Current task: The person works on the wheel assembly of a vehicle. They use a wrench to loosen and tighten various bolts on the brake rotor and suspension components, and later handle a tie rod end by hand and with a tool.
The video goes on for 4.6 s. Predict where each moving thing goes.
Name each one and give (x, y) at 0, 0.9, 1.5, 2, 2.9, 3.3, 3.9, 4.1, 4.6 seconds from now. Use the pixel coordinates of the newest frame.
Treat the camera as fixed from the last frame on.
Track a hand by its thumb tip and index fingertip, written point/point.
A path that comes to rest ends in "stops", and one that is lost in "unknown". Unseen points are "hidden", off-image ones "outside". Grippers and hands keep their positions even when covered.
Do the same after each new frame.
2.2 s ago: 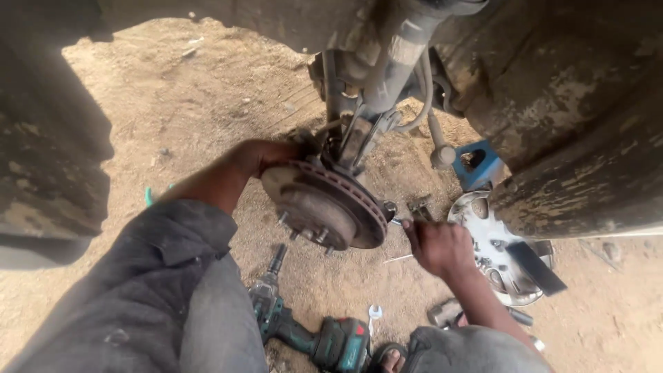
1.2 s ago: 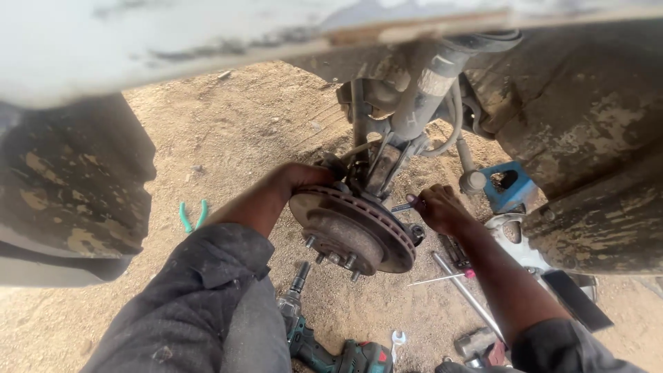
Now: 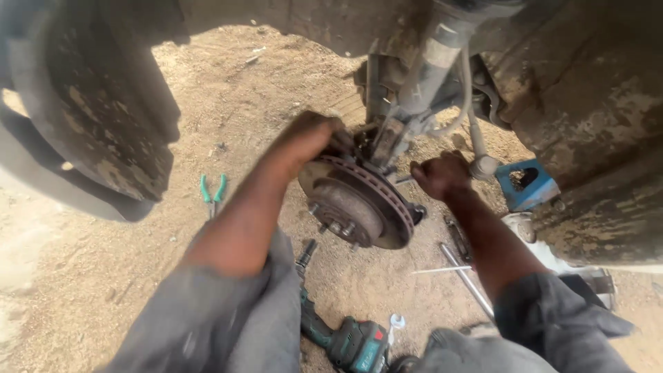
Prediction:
brake rotor and hub assembly: (354, 202) (356, 216) (361, 222) (354, 216) (340, 220) (346, 229) (359, 233) (369, 241) (348, 219)
long silver wrench: (406, 178) hidden hidden (377, 258) (399, 204) (404, 203) hidden hidden hidden
left hand: (346, 132)/(347, 146) (384, 157)/(369, 152) (384, 164)/(375, 140) (378, 157)/(367, 141) (332, 163)/(336, 174) (316, 122)/(329, 130) (339, 101)/(350, 110) (341, 108)/(350, 118) (353, 157)/(357, 168)
right hand: (411, 165)/(425, 180) (420, 223)/(433, 241) (399, 192)/(404, 209) (363, 237)/(360, 230) (403, 198)/(403, 203) (413, 199)/(413, 206) (411, 189)/(418, 179) (422, 186)/(429, 177) (397, 198)/(409, 209)

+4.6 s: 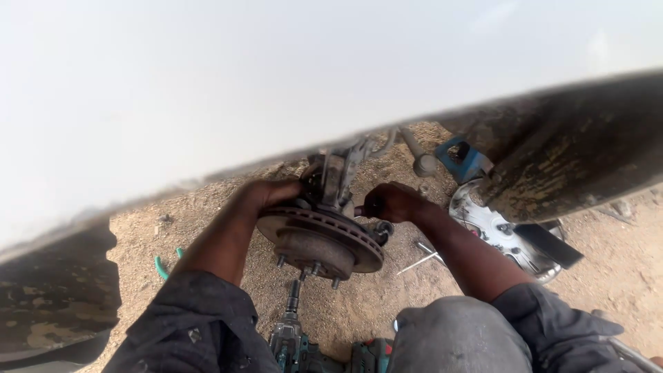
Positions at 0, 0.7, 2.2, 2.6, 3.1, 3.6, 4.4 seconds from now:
brake rotor and hub assembly: (319, 239) (295, 244) (316, 245) (318, 260) (293, 245) stops
long silver wrench: hidden (371, 230) (366, 218) (373, 236) (364, 247) (369, 237) (379, 260)
left hand: (302, 184)/(310, 193) (257, 181)/(268, 185) (331, 170)/(312, 195) (345, 181)/(306, 183) (454, 232)/(420, 184) (440, 230)/(435, 227) (447, 276)/(436, 255)
right hand: (356, 211)/(371, 216) (391, 221)/(399, 222) (379, 204)/(394, 218) (388, 229)/(399, 228) (384, 225)/(395, 225) (375, 224)/(389, 221) (367, 266)/(385, 257)

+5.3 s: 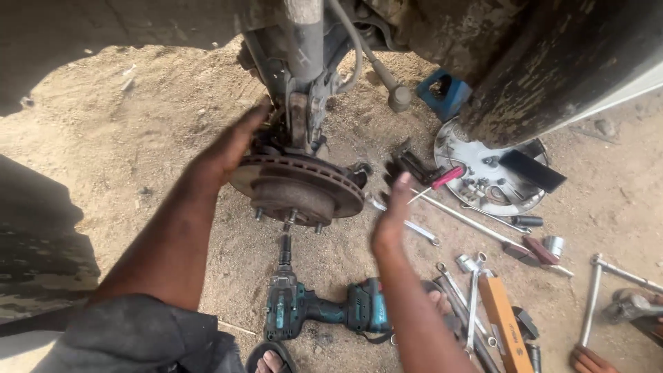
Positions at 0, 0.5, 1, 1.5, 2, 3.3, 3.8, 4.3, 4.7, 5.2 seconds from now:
brake rotor and hub assembly: (296, 190) (331, 183) (337, 181) (339, 178) (336, 181) hidden hidden (356, 162) stops
tie rod end: (397, 93) (397, 93) (372, 99) (348, 111) (358, 111) hidden hidden hidden (387, 70) (399, 87)
left hand: (266, 103)/(265, 106) (297, 130)/(280, 124) (316, 138)/(287, 114) (322, 140)/(286, 111) (323, 144)/(286, 116) (335, 138)/(305, 108) unknown
right hand: (408, 177)/(397, 163) (443, 116)/(434, 116) (383, 90)/(378, 95) (361, 105)/(347, 113) (362, 100)/(363, 108) unknown

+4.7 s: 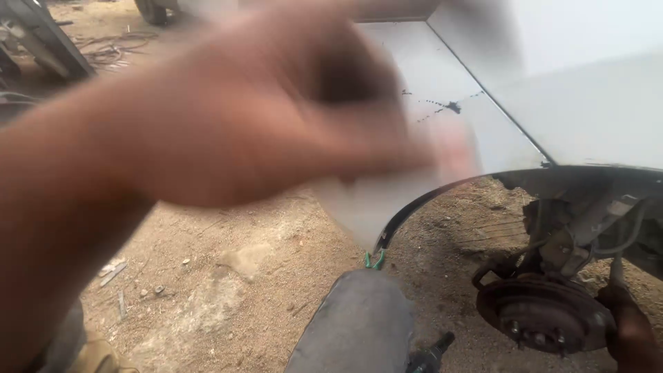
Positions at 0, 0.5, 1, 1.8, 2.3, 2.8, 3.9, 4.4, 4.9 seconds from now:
brake rotor and hub assembly: (544, 314) (544, 314) (543, 325) (532, 331) (520, 325) (520, 307) (513, 314) (552, 325) (558, 330)
tie rod end: (616, 275) (620, 295) (608, 300) (615, 299) (602, 289) (603, 280) (605, 290) (614, 295) hidden
left hand: (362, 65)/(330, 62) (439, 301)/(462, 215) (570, 294)/(563, 285) (562, 276)/(536, 248) (562, 281)/(538, 253) (564, 272)/(539, 247) (574, 276)/(540, 258) (584, 285)/(551, 275) (584, 294)/(558, 274)
right hand: (598, 292)/(594, 284) (618, 289)/(601, 293) (628, 300)/(603, 302) (639, 300)/(617, 300) (620, 290)/(594, 290) (625, 282)/(602, 276) (624, 294)/(601, 284) (633, 304)/(609, 299) (576, 258)/(557, 254)

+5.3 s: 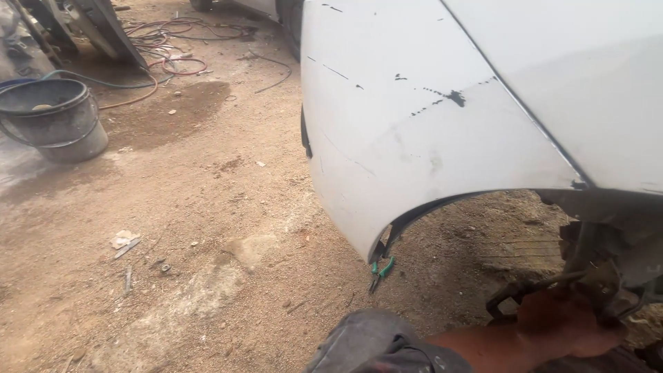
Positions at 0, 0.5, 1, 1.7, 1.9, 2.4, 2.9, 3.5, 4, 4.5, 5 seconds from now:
brake rotor and hub assembly: outside outside (587, 371) (586, 371) (583, 371) (576, 369) (573, 368) (574, 369) (568, 368) (580, 364) (573, 362)
tie rod end: hidden hidden (660, 347) (661, 345) (658, 342) (656, 342) (654, 340) (655, 343) (647, 346) (653, 350) (633, 343)
left hand: (623, 327)/(582, 289) (633, 336)/(601, 313) (617, 322)/(577, 303) (617, 321)/(573, 290) (613, 320)/(576, 288) (607, 319)/(570, 285) (604, 320)/(568, 290) (602, 318)/(567, 296) (598, 321)/(562, 289) (576, 310)/(564, 301) (559, 303)/(544, 308)
right hand: (660, 319)/(635, 307) (643, 315)/(622, 301) outside/(653, 337) outside/(650, 340) outside/(651, 336) outside/(656, 335) outside/(645, 337) outside/(653, 337) outside/(644, 338) outside/(644, 340) (654, 342)/(628, 337)

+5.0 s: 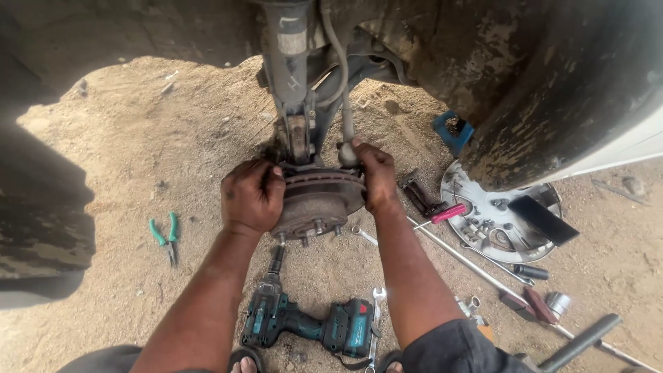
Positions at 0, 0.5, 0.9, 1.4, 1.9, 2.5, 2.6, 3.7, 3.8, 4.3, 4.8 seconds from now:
brake rotor and hub assembly: (313, 203) (316, 215) (312, 212) (305, 210) (307, 210) (309, 213) (312, 212) (317, 214) (315, 213) (314, 211) (312, 216)
tie rod end: (348, 150) (351, 164) (356, 165) (352, 157) (368, 166) (359, 167) (362, 168) (365, 167) (363, 167) (360, 168) (354, 172)
right hand: (354, 140)/(346, 146) (354, 159)/(345, 159) (358, 161)/(356, 171) (337, 160)/(338, 164) (373, 153)/(355, 160) (365, 153)/(349, 167) (363, 154)/(346, 166) (361, 120)/(345, 136) (360, 122)/(346, 137) (344, 134)/(345, 145) (342, 145)/(344, 146)

